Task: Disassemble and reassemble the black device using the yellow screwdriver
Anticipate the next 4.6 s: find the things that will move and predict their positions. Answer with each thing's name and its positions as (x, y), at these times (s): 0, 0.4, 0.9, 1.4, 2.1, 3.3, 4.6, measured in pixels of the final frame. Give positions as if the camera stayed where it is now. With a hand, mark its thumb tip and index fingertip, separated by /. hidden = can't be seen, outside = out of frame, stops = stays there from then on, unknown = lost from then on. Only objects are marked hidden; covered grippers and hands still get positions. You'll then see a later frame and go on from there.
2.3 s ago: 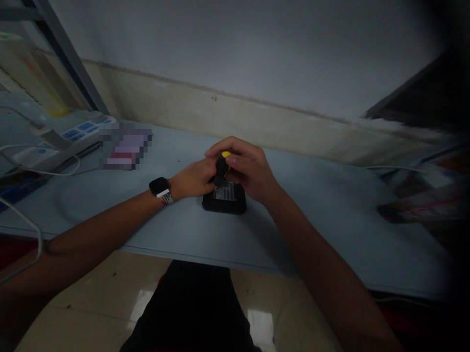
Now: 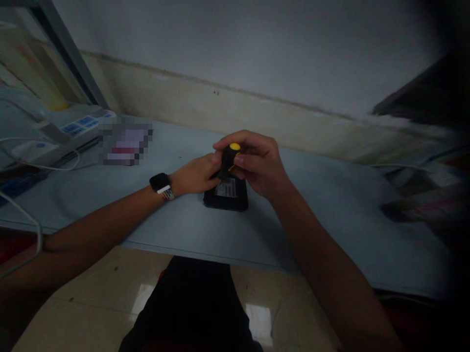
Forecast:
right hand: (231, 156)/(215, 147) (225, 152)/(225, 152) (231, 147)/(216, 156) (228, 153)/(219, 155) (225, 152)/(221, 152) (220, 154)/(230, 148) (218, 157)/(230, 147)

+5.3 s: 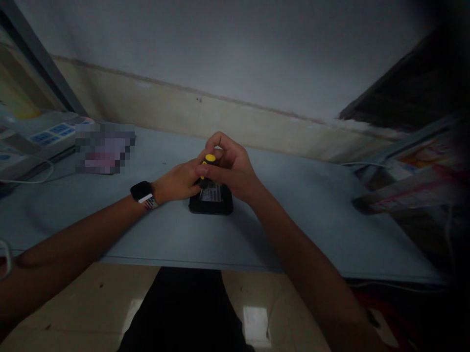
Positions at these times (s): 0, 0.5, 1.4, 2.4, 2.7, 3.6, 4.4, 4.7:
yellow and black screwdriver: (207, 169) (207, 168) (208, 164) (229, 149) (230, 150) (227, 155) stops
left hand: (206, 183)/(217, 170) (207, 182)/(212, 177) (207, 182)/(211, 176) (207, 178)/(204, 181) (200, 172)/(198, 173) (156, 168)/(155, 169) (158, 174)/(157, 171) (166, 169)/(161, 168)
right hand: (195, 172)/(209, 155) (203, 167)/(199, 157) (213, 154)/(195, 148) (243, 133)/(239, 128) (244, 135)/(241, 129) (240, 144)/(236, 139) stops

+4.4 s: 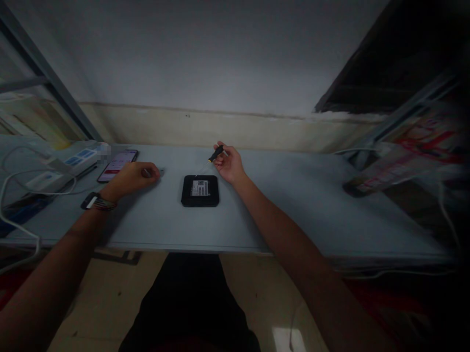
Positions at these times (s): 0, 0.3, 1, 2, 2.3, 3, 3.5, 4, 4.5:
yellow and black screwdriver: (214, 156) (214, 156) (214, 156) (213, 162) (214, 161) (218, 163) (213, 175) (209, 175) (212, 173)
left hand: (158, 179)/(158, 177) (164, 174)/(161, 175) (159, 173)/(155, 175) (214, 185)/(222, 184) (214, 186)/(223, 184) (213, 185)/(222, 184) (212, 187)/(219, 186) stops
right hand: (222, 147)/(220, 143) (221, 147)/(219, 143) (220, 147)/(219, 143) (213, 153)/(207, 148) (217, 152)/(211, 147) (221, 151)/(216, 147) (214, 168)/(211, 168) (212, 167)/(212, 165) (217, 165)/(213, 164)

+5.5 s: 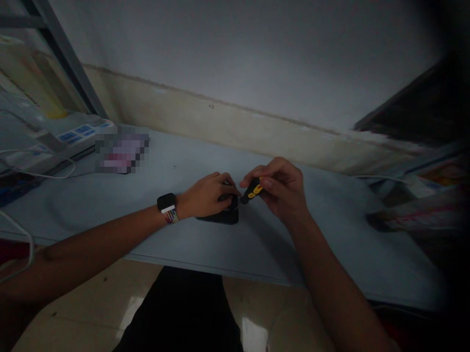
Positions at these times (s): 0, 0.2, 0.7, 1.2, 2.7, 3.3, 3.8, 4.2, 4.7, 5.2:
right hand: (258, 179)/(259, 177) (259, 182)/(251, 178) (263, 174)/(248, 186) (257, 186)/(250, 183) (258, 178)/(246, 180) (257, 179)/(247, 177) (249, 187)/(253, 177) (253, 186)/(255, 177) (257, 183)/(244, 177) (254, 182)/(243, 171)

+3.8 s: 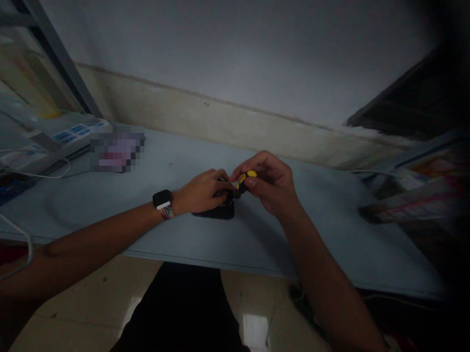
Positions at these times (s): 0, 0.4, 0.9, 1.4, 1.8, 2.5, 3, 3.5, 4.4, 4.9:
yellow and black screwdriver: (243, 182) (248, 186) (246, 181) (244, 180) (250, 177) (261, 165) (257, 171) (243, 185) (233, 185) (233, 185)
thin pry tool with red and black handle: hidden hidden hidden hidden hidden (274, 207) (274, 207) hidden hidden (283, 213)
left hand: (226, 194)/(234, 192) (226, 194)/(234, 194) (227, 194)/(234, 193) (227, 194)/(234, 193) (226, 194)/(236, 192) (228, 195)/(227, 197) (198, 163)/(199, 163) (169, 167)/(169, 166) (180, 171)/(182, 168) (201, 226)/(225, 193)
right hand: (241, 181)/(245, 172) (245, 180)/(247, 171) (249, 177)/(236, 172) (247, 176)/(236, 166) (256, 168)/(246, 160) (277, 149)/(265, 143) (261, 148)/(255, 147) (238, 164)/(234, 168) (248, 163)/(246, 163) (280, 216)/(277, 212)

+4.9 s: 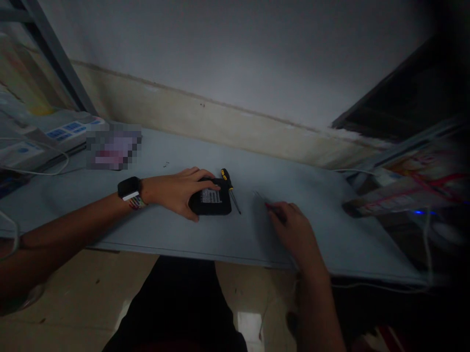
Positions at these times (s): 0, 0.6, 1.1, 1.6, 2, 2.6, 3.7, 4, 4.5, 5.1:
thin pry tool with red and black handle: (275, 209) (233, 247) (232, 244) (223, 230) (232, 249) (236, 246) (260, 242) (258, 238) (265, 230) (256, 235)
left hand: (198, 222)/(221, 190) (205, 230)/(228, 200) (207, 229)/(228, 200) (207, 228)/(227, 198) (208, 228)/(227, 199) (208, 227)/(227, 201) (205, 225)/(226, 202) (205, 225)/(226, 202) (200, 225)/(224, 204) (215, 226)/(229, 191)
right hand: (272, 212)/(269, 209) (229, 244)/(224, 244) (224, 239)/(221, 244) (219, 226)/(217, 234) (226, 246)/(221, 248) (230, 241)/(226, 243) (251, 235)/(247, 239) (250, 233)/(246, 235) (255, 226)/(251, 227) (248, 230)/(247, 229)

